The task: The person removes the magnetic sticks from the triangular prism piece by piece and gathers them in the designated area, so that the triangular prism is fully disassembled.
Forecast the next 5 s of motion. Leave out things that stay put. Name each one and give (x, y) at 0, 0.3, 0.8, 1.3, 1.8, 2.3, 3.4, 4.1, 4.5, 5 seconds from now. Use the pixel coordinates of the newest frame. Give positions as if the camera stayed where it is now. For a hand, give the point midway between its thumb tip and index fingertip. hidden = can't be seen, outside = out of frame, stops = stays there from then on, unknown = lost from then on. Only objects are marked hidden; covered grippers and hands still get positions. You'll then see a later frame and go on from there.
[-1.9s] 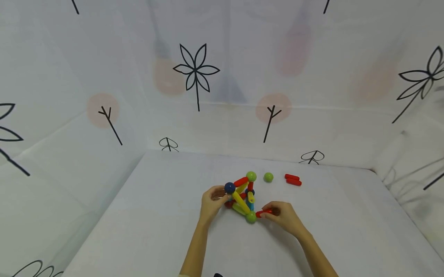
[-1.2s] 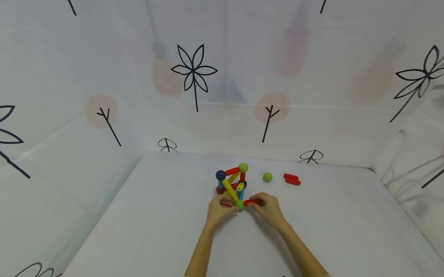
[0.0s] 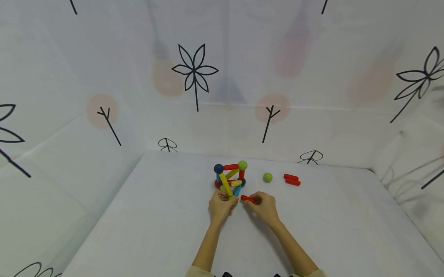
magnetic stick-and-ball prism: (230, 180) (230, 180) (230, 181) (231, 183) (231, 184) (231, 183) (235, 190) (241, 198) (242, 202) (240, 210)
red magnetic stick: (248, 199) (253, 196) (286, 191) (294, 189) stops
green magnetic ball: (243, 165) (242, 165) (243, 166) (243, 168) (244, 169) (244, 169) (249, 175) (255, 185) (257, 187) (254, 191)
red magnetic stick: (231, 166) (231, 167) (231, 168) (232, 169) (232, 170) (232, 169) (236, 175) (242, 183) (243, 186) (240, 192)
dark blue magnetic ball: (219, 168) (219, 169) (219, 170) (219, 171) (219, 171) (219, 171) (223, 176) (228, 182) (229, 184) (227, 192)
left hand: (238, 197) (238, 197) (239, 199) (239, 201) (238, 202) (239, 202) (240, 209) (244, 218) (235, 202) (247, 192)
right hand: (254, 202) (261, 198) (297, 191) (306, 190) (306, 188) (308, 188) (302, 181) (265, 181) (261, 187) (258, 192)

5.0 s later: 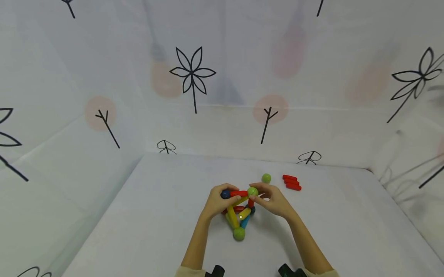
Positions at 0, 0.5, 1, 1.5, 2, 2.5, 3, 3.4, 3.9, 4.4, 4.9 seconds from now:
green magnetic ball: (253, 192) (252, 193) (252, 194) (252, 194) (252, 193) (252, 193) (251, 193) (251, 192) (264, 182) (268, 189) (263, 185)
right hand: (256, 193) (256, 194) (256, 194) (255, 196) (255, 194) (255, 194) (256, 192) (257, 192) (269, 182) (275, 188) (274, 188)

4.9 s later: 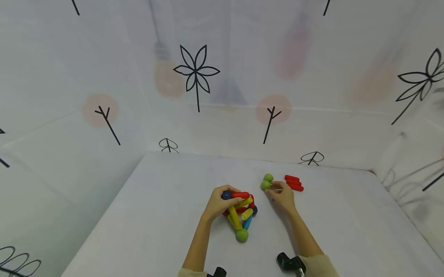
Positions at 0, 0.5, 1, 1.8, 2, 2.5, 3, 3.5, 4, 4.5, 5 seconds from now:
green magnetic ball: (268, 178) (268, 178) (268, 178) (268, 178) (268, 178) (268, 178) (268, 178) (268, 178) (268, 178) (268, 178) (284, 182)
red magnetic stick: (241, 195) (241, 195) (241, 194) (241, 195) (241, 195) (242, 196) (269, 189) (298, 195) (295, 194) (295, 190) hidden
right hand: (276, 188) (275, 187) (251, 194) (248, 196) (247, 196) (248, 197) (273, 190) (304, 195) (304, 195) (305, 188) (294, 182)

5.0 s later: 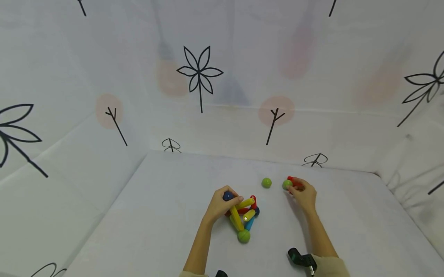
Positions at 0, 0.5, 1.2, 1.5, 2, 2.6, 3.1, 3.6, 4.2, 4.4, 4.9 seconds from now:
green magnetic ball: (266, 182) (266, 182) (266, 182) (266, 182) (266, 182) (262, 181) (251, 173) (247, 174) stops
green magnetic ball: (287, 185) (285, 184) (281, 183) (277, 182) (280, 181) (269, 179) (261, 173) stops
right hand: (297, 184) (294, 184) (292, 187) (292, 185) (286, 183) (270, 179) (262, 173) (273, 177) (256, 195) (251, 201) (251, 207)

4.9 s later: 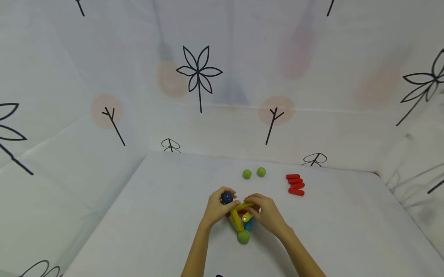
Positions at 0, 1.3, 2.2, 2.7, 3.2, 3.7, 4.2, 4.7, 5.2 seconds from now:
magnetic stick-and-ball prism: (241, 216) (244, 219) (248, 228) (248, 227) (248, 224) (249, 219) stops
dark blue magnetic ball: (227, 198) (233, 199) (237, 208) (239, 207) (238, 203) (284, 183) (314, 180) (280, 172) (259, 179)
left hand: (243, 199) (245, 202) (245, 216) (246, 214) stops
right hand: (251, 207) (239, 197) (237, 212) (239, 210) (242, 203) (290, 182) (321, 177) (286, 172) (266, 180)

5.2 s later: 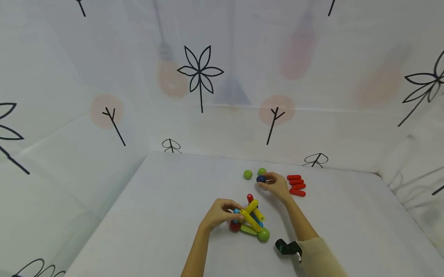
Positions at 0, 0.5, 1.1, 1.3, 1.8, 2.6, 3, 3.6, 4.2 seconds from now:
left hand: (250, 214) (250, 214) (250, 214) (249, 213) (249, 201) (258, 207) stops
right hand: (267, 180) (266, 182) (268, 180) (269, 181) (258, 200) (257, 207) (257, 209) (258, 208) (258, 205)

